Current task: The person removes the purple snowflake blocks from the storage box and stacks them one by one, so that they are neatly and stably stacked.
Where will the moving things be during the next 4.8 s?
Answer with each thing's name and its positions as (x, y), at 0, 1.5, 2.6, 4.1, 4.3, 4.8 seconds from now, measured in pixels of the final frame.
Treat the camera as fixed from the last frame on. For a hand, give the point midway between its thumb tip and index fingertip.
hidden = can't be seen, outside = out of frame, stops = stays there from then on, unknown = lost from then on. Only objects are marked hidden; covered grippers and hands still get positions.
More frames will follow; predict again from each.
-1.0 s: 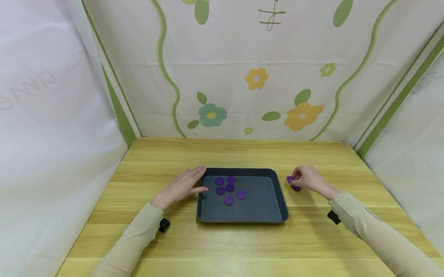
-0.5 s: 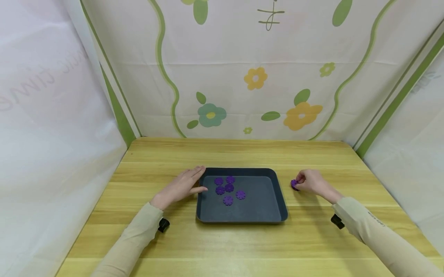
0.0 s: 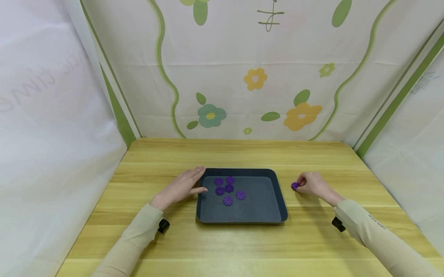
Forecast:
right hand: (299, 189) (299, 189) (299, 180) (276, 179) (273, 180) (266, 183)

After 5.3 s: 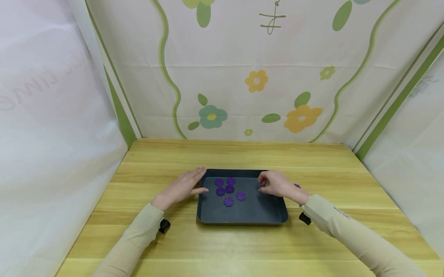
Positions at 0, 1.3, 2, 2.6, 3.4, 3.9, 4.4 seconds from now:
right hand: (260, 189) (247, 196) (244, 197) stops

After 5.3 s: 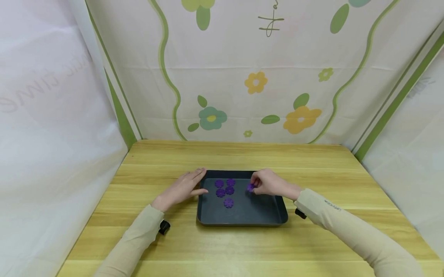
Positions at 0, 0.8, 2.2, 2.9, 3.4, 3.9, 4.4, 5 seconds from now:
purple snowflake block: (251, 188) (264, 185) (289, 181) (295, 185) stops
right hand: (253, 190) (267, 187) (293, 184) (299, 189) (299, 190) (299, 191) (298, 191) (300, 188)

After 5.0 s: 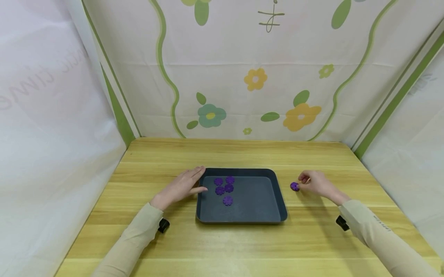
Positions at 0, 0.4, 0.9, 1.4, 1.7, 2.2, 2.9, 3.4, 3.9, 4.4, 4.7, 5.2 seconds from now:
right hand: (300, 186) (298, 180) (288, 179) (274, 180) (268, 181) (256, 180) (244, 181) (238, 183) (234, 183) (233, 182) stops

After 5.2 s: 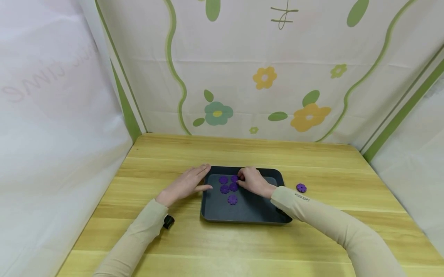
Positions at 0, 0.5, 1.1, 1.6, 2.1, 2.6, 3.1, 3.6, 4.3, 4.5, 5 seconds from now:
purple snowflake block: (235, 178) (234, 179) (236, 179) (242, 182) (243, 182) (244, 183) (244, 183) (245, 182) (258, 177) (263, 176) (272, 174)
right hand: (237, 180) (237, 181) (239, 181) (244, 183) (245, 183) (246, 185) (246, 185) (248, 183) (262, 179) (267, 178) (277, 177)

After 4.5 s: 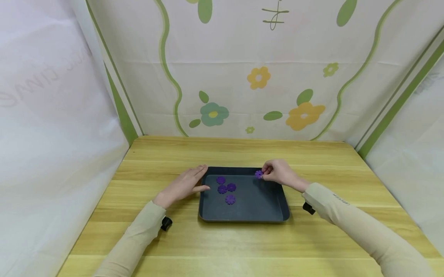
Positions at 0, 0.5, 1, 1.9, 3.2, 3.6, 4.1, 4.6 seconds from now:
purple snowflake block: (259, 175) (268, 172) (280, 173) (297, 180) (297, 184) stops
right hand: (264, 177) (273, 175) (285, 176) (302, 184) (302, 188) (302, 188) (302, 188) (303, 184)

